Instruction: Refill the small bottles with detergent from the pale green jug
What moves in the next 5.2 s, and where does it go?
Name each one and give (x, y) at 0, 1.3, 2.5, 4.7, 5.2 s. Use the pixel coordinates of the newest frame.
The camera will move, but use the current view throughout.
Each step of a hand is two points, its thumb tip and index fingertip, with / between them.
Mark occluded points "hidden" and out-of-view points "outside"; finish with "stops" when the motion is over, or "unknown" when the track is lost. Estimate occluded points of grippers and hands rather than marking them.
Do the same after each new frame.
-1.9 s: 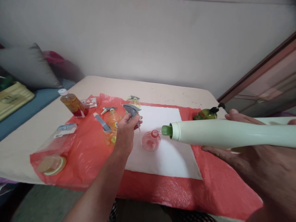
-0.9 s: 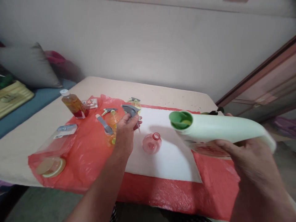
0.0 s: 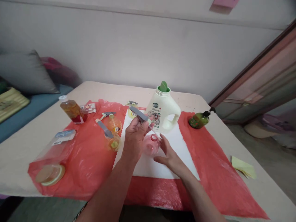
clear pink bottle: (151, 144) (162, 152) (154, 142) (185, 118) (185, 118)
grey spray head with tube: (140, 115) (139, 123) (129, 119) (193, 105) (193, 105)
left hand: (149, 121)/(148, 116) (151, 124)/(152, 125) (145, 120)/(146, 119) (162, 136)/(163, 135) (163, 143)/(169, 126)

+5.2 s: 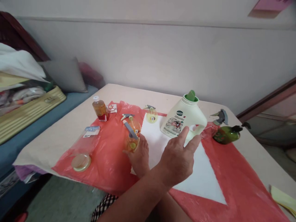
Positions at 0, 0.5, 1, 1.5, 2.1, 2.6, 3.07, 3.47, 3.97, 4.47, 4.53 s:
pale green detergent jug: (183, 119) (183, 119) (183, 119) (183, 119) (183, 119) (183, 119) (183, 119) (183, 119) (222, 128) (265, 153) (264, 154)
clear yellow bottle: (132, 144) (185, 148) (190, 158) (189, 156) (192, 160) (186, 149) (167, 149) stops
grey spray head with tube: (130, 129) (192, 128) (189, 127) (189, 126) (186, 125) (136, 114) (138, 112) (131, 111) (133, 113) (142, 116) (143, 116)
left hand: (191, 153)/(200, 137) (183, 142)/(189, 140) (185, 134)/(184, 134) (181, 131)/(181, 132) (174, 126)/(175, 128) (131, 111)/(140, 112) (144, 111)/(142, 109) (139, 110)/(138, 110) (141, 112)/(141, 112) (148, 116)/(148, 117) (149, 116)/(148, 117)
right hand: (129, 149)/(139, 135) (171, 150)/(177, 138) (199, 148)/(180, 144) (182, 162)/(181, 147) (193, 155)/(175, 150) (177, 159)/(185, 145) (159, 158)/(168, 144) (192, 126)/(194, 122) (223, 124)/(221, 120) (231, 159)/(246, 129) (230, 159)/(245, 130)

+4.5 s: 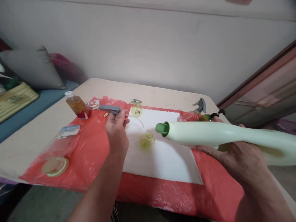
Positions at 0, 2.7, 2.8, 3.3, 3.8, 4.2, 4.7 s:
pale green detergent jug: (229, 137) (220, 138) stops
right hand: (200, 145)/(214, 116) (192, 144)/(195, 122) (190, 145)/(195, 122) stops

